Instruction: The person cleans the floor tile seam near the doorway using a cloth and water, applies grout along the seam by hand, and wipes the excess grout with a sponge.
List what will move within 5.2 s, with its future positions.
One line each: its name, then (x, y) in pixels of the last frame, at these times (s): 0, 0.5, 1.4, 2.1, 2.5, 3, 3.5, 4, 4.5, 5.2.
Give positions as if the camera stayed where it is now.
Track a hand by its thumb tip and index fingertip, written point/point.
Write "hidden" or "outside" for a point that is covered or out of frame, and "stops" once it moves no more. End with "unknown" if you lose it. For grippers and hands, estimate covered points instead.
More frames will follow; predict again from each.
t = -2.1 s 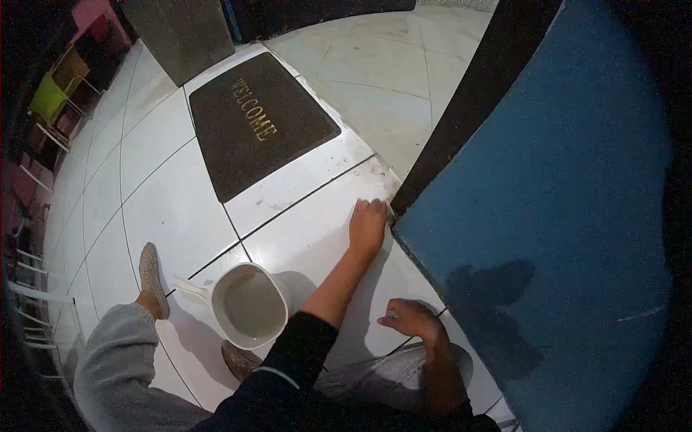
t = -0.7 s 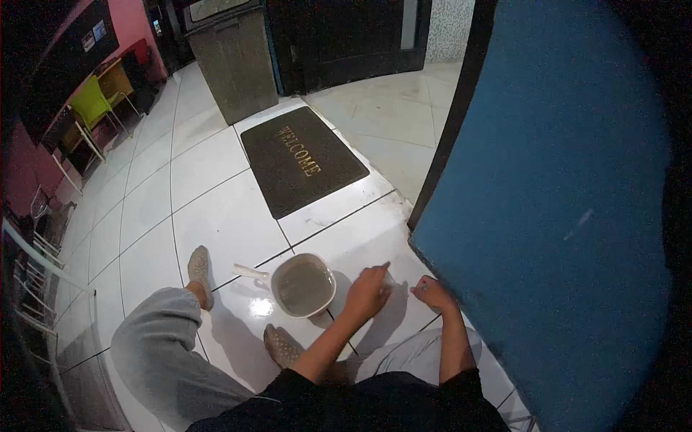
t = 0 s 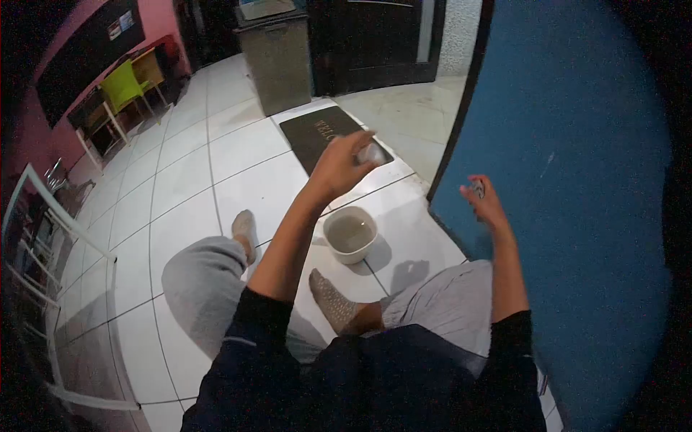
white plastic water dipper: (350, 233) (350, 233) (350, 233) (353, 233) (359, 232) (387, 224) (410, 223) (409, 216) stops
small white sponge: (371, 154) (297, 142) (284, 99) hidden hidden hidden hidden hidden hidden hidden
crumpled gray cloth: (478, 189) (333, 163) (298, 97) hidden hidden hidden hidden hidden hidden hidden
left hand: (376, 165)/(373, 134) (300, 160)/(299, 115) (236, 200)/(229, 170) (303, 235)/(307, 217) (316, 241)/(314, 236) (350, 244)/(347, 241) (384, 256)/(380, 249) (385, 204)/(394, 182) (394, 170)/(402, 155) (343, 214)/(351, 201)
right hand: (465, 186)/(477, 176) (305, 144)/(309, 140) (281, 111)/(289, 95) (366, 268)/(368, 253) (387, 258)/(381, 244) (419, 242)/(411, 226) (437, 226)/(430, 218) (447, 218)/(440, 198) (414, 244)/(402, 232) (419, 284)/(413, 269)

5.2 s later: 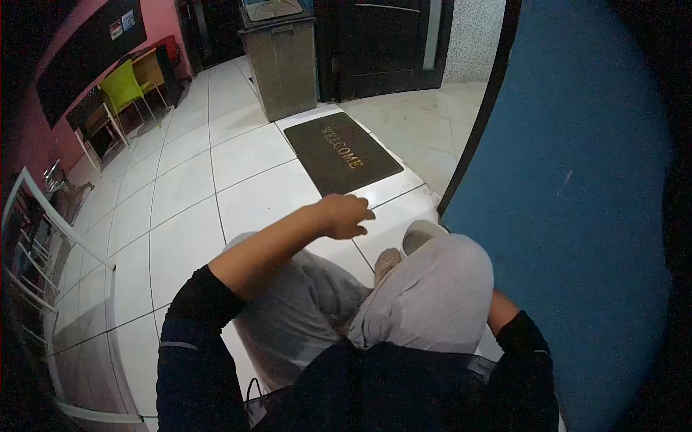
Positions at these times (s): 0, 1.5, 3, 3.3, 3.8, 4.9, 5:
small white sponge: hidden (388, 189) (519, 186) (428, 182) (406, 217) stops
crumpled gray cloth: hidden (394, 187) (531, 178) (468, 202) (409, 223) (435, 262) (437, 254)
left hand: (364, 234)/(371, 219) (281, 225)/(280, 207) (277, 135)/(277, 132) (377, 119)/(381, 115) (411, 187)/(413, 192) (400, 222)/(415, 212) (402, 222)/(417, 211)
right hand: (434, 301)/(428, 285) (388, 193)/(393, 190) (508, 190)/(535, 187) (418, 188)/(430, 183) (401, 213)/(411, 222) (431, 260)/(440, 259) (431, 252)/(439, 251)

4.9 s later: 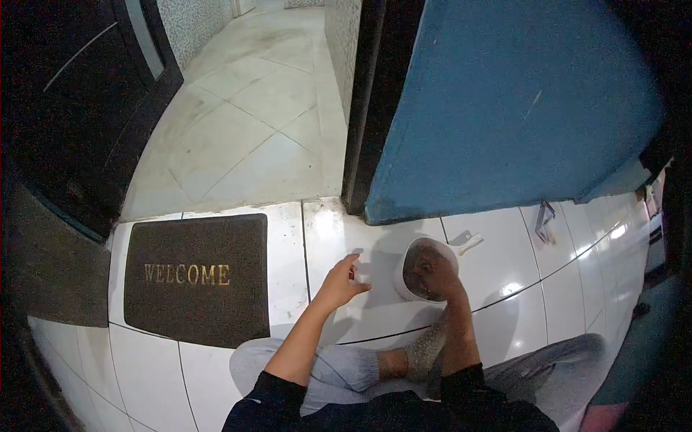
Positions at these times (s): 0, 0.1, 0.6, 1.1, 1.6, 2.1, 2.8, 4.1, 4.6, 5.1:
small white sponge: (360, 271) (362, 270) (367, 270) (365, 270) (338, 254) (335, 262) (342, 269) (383, 240) (307, 207) (304, 200)
crumpled gray cloth: (424, 266) (426, 263) (428, 256) (403, 273) (378, 288) (353, 302) stops
left hand: (368, 287)/(358, 256) (370, 285)/(360, 254) (376, 281)/(366, 254) (372, 278)/(362, 253) (350, 270)/(336, 244) (338, 273)/(330, 246) (343, 281)/(341, 242) (340, 285)/(333, 280) (336, 279)/(329, 281) (333, 280)/(327, 282)
right hand: (419, 268)/(421, 256) (419, 268)/(420, 256) (420, 255)/(424, 259) (417, 237)/(418, 246) (338, 237)/(338, 236) (347, 309)/(350, 297) (345, 282)/(343, 267) (383, 246)/(387, 235) (312, 214)/(311, 206) (309, 207)/(307, 197)

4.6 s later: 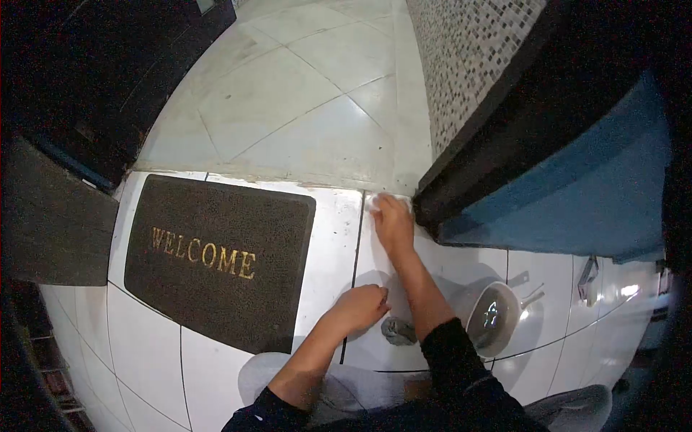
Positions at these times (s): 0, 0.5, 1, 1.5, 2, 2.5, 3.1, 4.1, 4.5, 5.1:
small white sponge: (372, 204) (371, 195) (367, 227) (368, 214) (368, 199) (364, 236) (366, 196) (367, 227) (366, 229) (368, 200)
right hand: (376, 214)/(377, 204) (374, 205)/(374, 192) (372, 233)/(371, 221) (371, 227)/(372, 219) (371, 214)/(371, 206) (369, 242)/(368, 233) (371, 208)/(369, 197) (370, 237)/(366, 227) (370, 232)/(367, 222) (370, 208)/(371, 194)

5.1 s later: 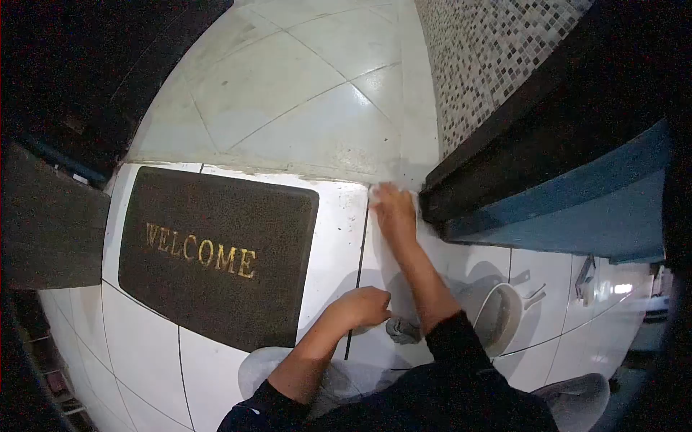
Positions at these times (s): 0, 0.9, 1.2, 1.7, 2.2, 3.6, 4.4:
small white sponge: (374, 194) (371, 231) (374, 195) (367, 250) (371, 246) (392, 193) (387, 194)
left hand: (391, 315)/(379, 309) (391, 314)/(379, 311) (385, 317)/(374, 312) (382, 317)/(367, 315) (381, 321)/(366, 317) (392, 320)/(379, 314) (390, 318)/(379, 312)
right hand: (376, 204)/(378, 189) (369, 242)/(372, 230) (374, 214)/(375, 199) (371, 259)/(369, 245) (370, 256)/(373, 244) (390, 208)/(395, 199) (385, 208)/(389, 198)

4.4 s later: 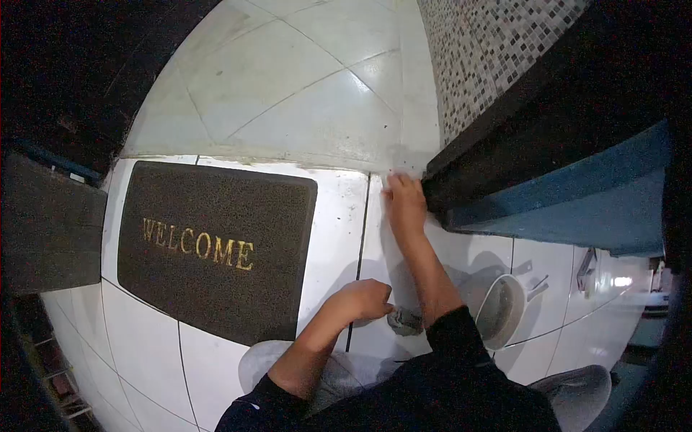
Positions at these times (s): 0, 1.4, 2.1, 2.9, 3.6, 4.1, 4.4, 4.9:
small white sponge: (387, 181) (372, 182) (389, 225) (391, 219) (387, 195) (373, 219) (374, 185) (392, 217)
right hand: (385, 196)/(389, 186) (375, 197)/(374, 184) (390, 227)/(393, 218) (394, 221)/(395, 211) (388, 205)/(391, 195) (371, 233)/(373, 223) (374, 203)/(375, 196) (392, 224)/(395, 214)

